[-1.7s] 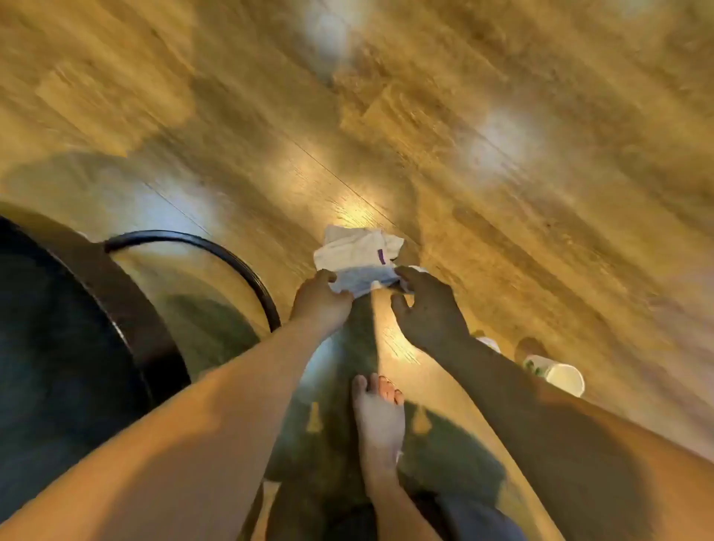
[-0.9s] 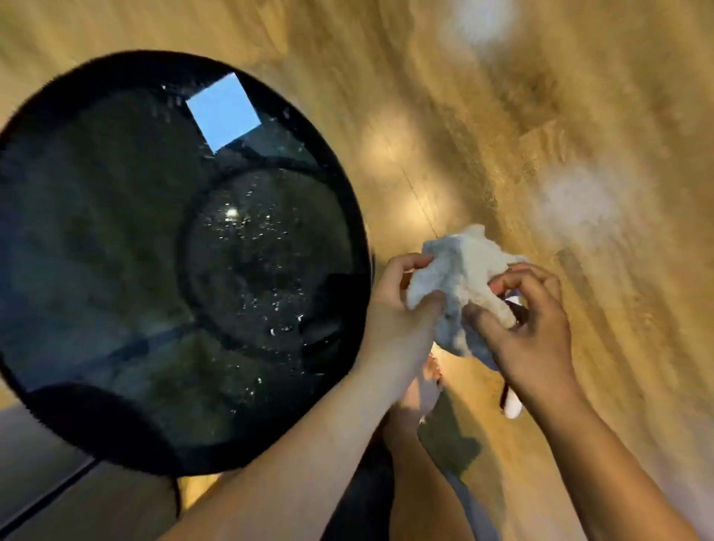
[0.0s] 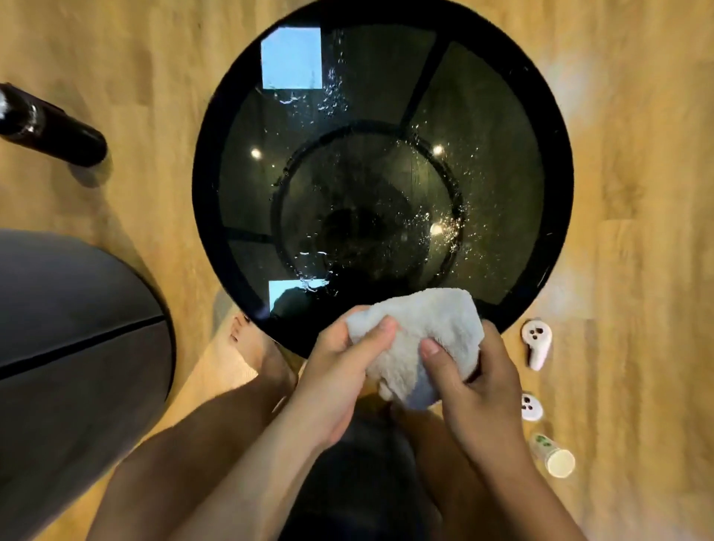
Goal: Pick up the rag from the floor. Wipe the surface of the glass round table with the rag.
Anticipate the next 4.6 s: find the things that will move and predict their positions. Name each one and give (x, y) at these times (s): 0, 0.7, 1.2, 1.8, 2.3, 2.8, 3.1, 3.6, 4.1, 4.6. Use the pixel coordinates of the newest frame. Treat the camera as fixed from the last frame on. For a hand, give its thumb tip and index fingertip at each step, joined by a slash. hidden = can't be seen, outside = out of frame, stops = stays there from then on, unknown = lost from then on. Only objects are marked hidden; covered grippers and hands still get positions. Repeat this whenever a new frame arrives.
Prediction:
white cloth rag: (422, 338) (461, 398) (495, 380) (479, 311) (528, 218) (423, 350) (526, 269) (525, 256) (404, 355) (546, 243)
left hand: (403, 323)/(405, 310) (446, 393)/(475, 363) (355, 383)/(361, 353) (416, 359)/(422, 319) (422, 354)/(419, 314) (400, 357)/(395, 328) (395, 353)/(398, 310) (394, 351)/(394, 307) (375, 339)/(371, 302) (374, 335)/(366, 294)
right hand: (436, 340)/(442, 315) (435, 422)/(502, 383) (513, 369)/(516, 330) (475, 290)/(487, 278) (535, 183)/(547, 170) (413, 354)/(422, 337) (531, 231)/(542, 219) (532, 229)/(546, 229) (406, 362)/(426, 343) (554, 198)/(576, 191)

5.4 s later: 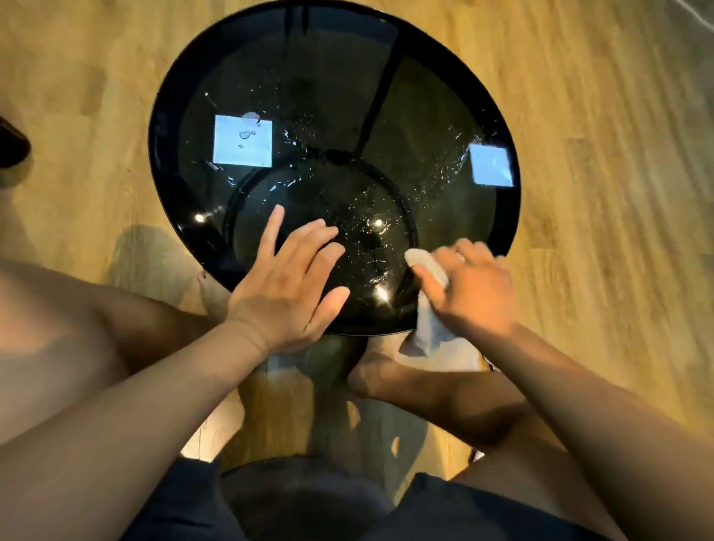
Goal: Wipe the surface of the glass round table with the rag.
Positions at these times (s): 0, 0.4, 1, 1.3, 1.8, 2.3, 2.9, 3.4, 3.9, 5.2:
white cloth rag: (431, 312) (485, 243) (405, 316) (436, 298) (366, 316) (366, 287) (417, 308) (340, 306) (340, 314) (434, 267)
left hand: (341, 283)/(330, 246) (344, 287)/(333, 250) (315, 306)/(314, 277) (294, 345)/(296, 289) (277, 331)/(277, 312) (275, 313)/(274, 290) (290, 296)/(206, 230) (243, 244)/(197, 201) (236, 240)/(204, 192) (353, 288)/(345, 244)
right hand: (436, 260)/(452, 259) (488, 188)/(502, 199) (424, 282)/(429, 270) (451, 254)/(460, 243) (389, 284)/(385, 264) (356, 277)/(361, 266) (432, 241)/(438, 230) (363, 249)/(362, 229) (225, 271)/(226, 265) (451, 209)/(457, 216)

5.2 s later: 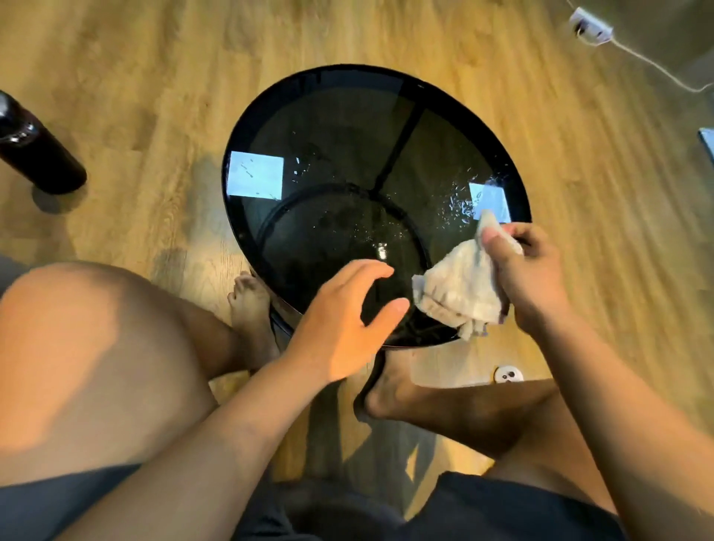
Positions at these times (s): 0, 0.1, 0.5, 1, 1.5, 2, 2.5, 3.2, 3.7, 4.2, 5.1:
white cloth rag: (464, 286) (428, 303) (403, 327) (426, 321) (413, 309) (451, 255) (389, 276) (404, 305) (424, 290) (352, 260) (350, 284)
left hand: (403, 298)/(391, 263) (424, 318)/(414, 279) (386, 292)/(396, 298) (408, 315)/(404, 308) (383, 304)/(402, 294) (393, 268)/(389, 287) (375, 247)/(399, 269) (387, 321)/(383, 237) (402, 321)/(377, 310) (262, 185)/(234, 159) (290, 188)/(269, 148)
right hand: (480, 237)/(483, 243) (444, 270)/(441, 268) (427, 312)/(393, 309) (461, 286)/(463, 267) (435, 270)/(407, 267) (525, 211)/(514, 189) (373, 353)/(362, 325) (428, 298)/(435, 265) (465, 254)/(485, 238) (321, 316)/(329, 272) (354, 346)/(334, 299)

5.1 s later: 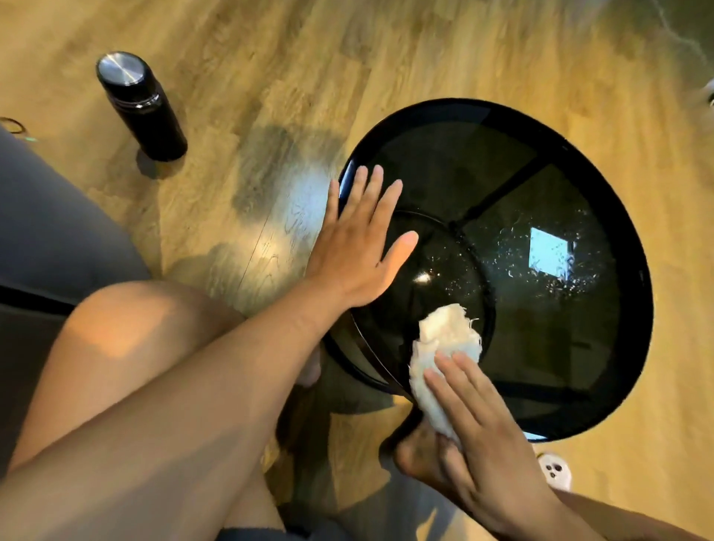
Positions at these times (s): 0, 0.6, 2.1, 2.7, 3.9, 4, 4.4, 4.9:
white cloth rag: (444, 351) (385, 141) (412, 180) (414, 181) (407, 184) (383, 126) (408, 168) (431, 263)
left hand: (407, 229)/(392, 178) (392, 202)/(370, 161) (407, 191)/(386, 147) (410, 196)/(392, 154) (395, 184)/(375, 147) (398, 187)/(377, 147) (400, 183)/(377, 146) (405, 194)/(384, 155)
right hand: (434, 426)/(422, 363) (360, 176)/(366, 138) (379, 241)/(387, 193) (391, 203)/(400, 164) (377, 189)/(387, 154) (384, 130)/(394, 99) (380, 207)/(385, 168) (436, 270)/(434, 228)

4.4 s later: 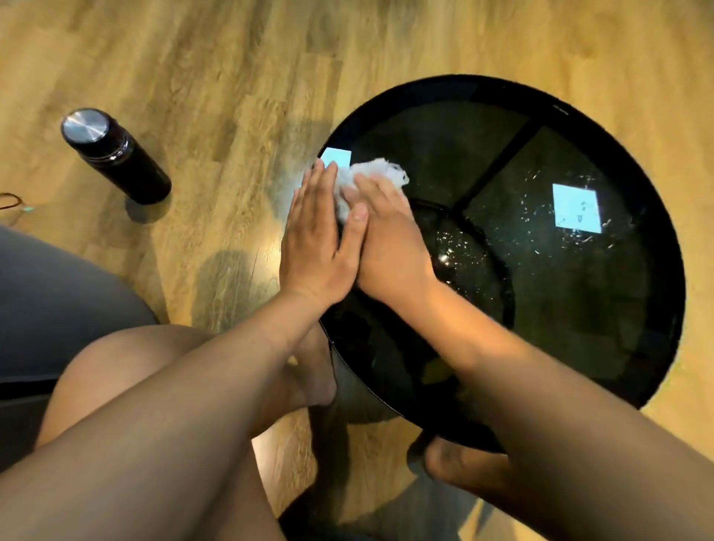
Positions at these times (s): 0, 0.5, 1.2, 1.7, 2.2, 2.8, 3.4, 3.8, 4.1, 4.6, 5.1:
white cloth rag: (370, 181) (412, 277) (410, 152) (438, 281) (457, 100) (573, 320) (391, 287) (591, 239) (374, 244) (406, 175) (642, 216)
left hand: (356, 205)/(330, 166) (365, 214)/(340, 173) (369, 212)/(344, 174) (371, 218)/(347, 179) (374, 216)/(349, 176) (370, 217)/(348, 178) (363, 213)/(352, 182) (358, 208)/(344, 178) (353, 210)/(337, 178) (357, 208)/(337, 171) (371, 217)/(346, 174)
right hand: (348, 228)/(347, 185) (417, 285)/(410, 238) (410, 185)/(410, 154) (454, 286)/(439, 245) (463, 97)/(453, 91) (586, 349)/(575, 308) (405, 328)/(392, 285) (585, 260)/(594, 233) (387, 292)/(375, 259) (397, 201)/(394, 176) (630, 224)/(626, 203)

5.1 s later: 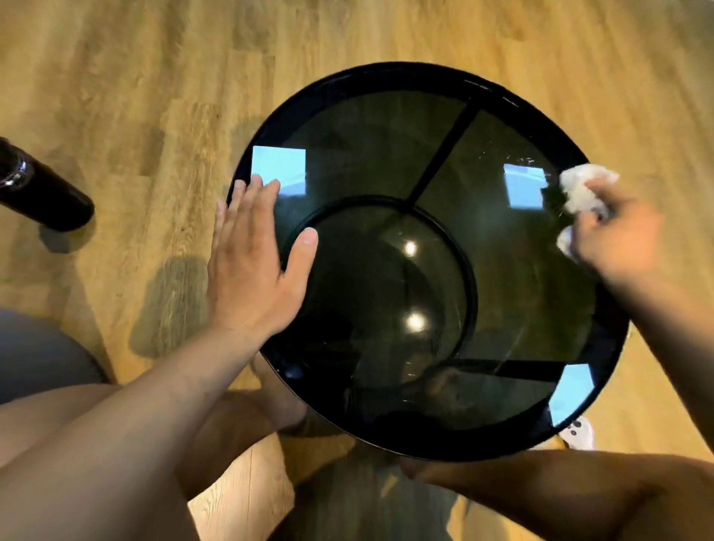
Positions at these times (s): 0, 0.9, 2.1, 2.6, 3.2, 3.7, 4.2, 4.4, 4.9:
white cloth rag: (585, 196) (488, 106) (412, 303) (591, 297) (566, 251) (401, 301) (320, 317) (283, 334) (257, 211)
left hand: (302, 227)/(271, 181) (295, 228)/(265, 180) (296, 228)/(259, 179) (286, 224)/(250, 178) (294, 229)/(264, 183) (288, 228)/(267, 181) (284, 223)/(261, 183) (238, 206)/(227, 178) (249, 200)/(207, 169)
right hand: (574, 206)/(569, 184) (500, 85)/(495, 82) (400, 363)/(378, 325) (582, 333)/(566, 291) (577, 277)/(557, 247) (440, 340)/(409, 312) (346, 382)/(316, 349) (299, 357)/(281, 336) (242, 216)/(226, 201)

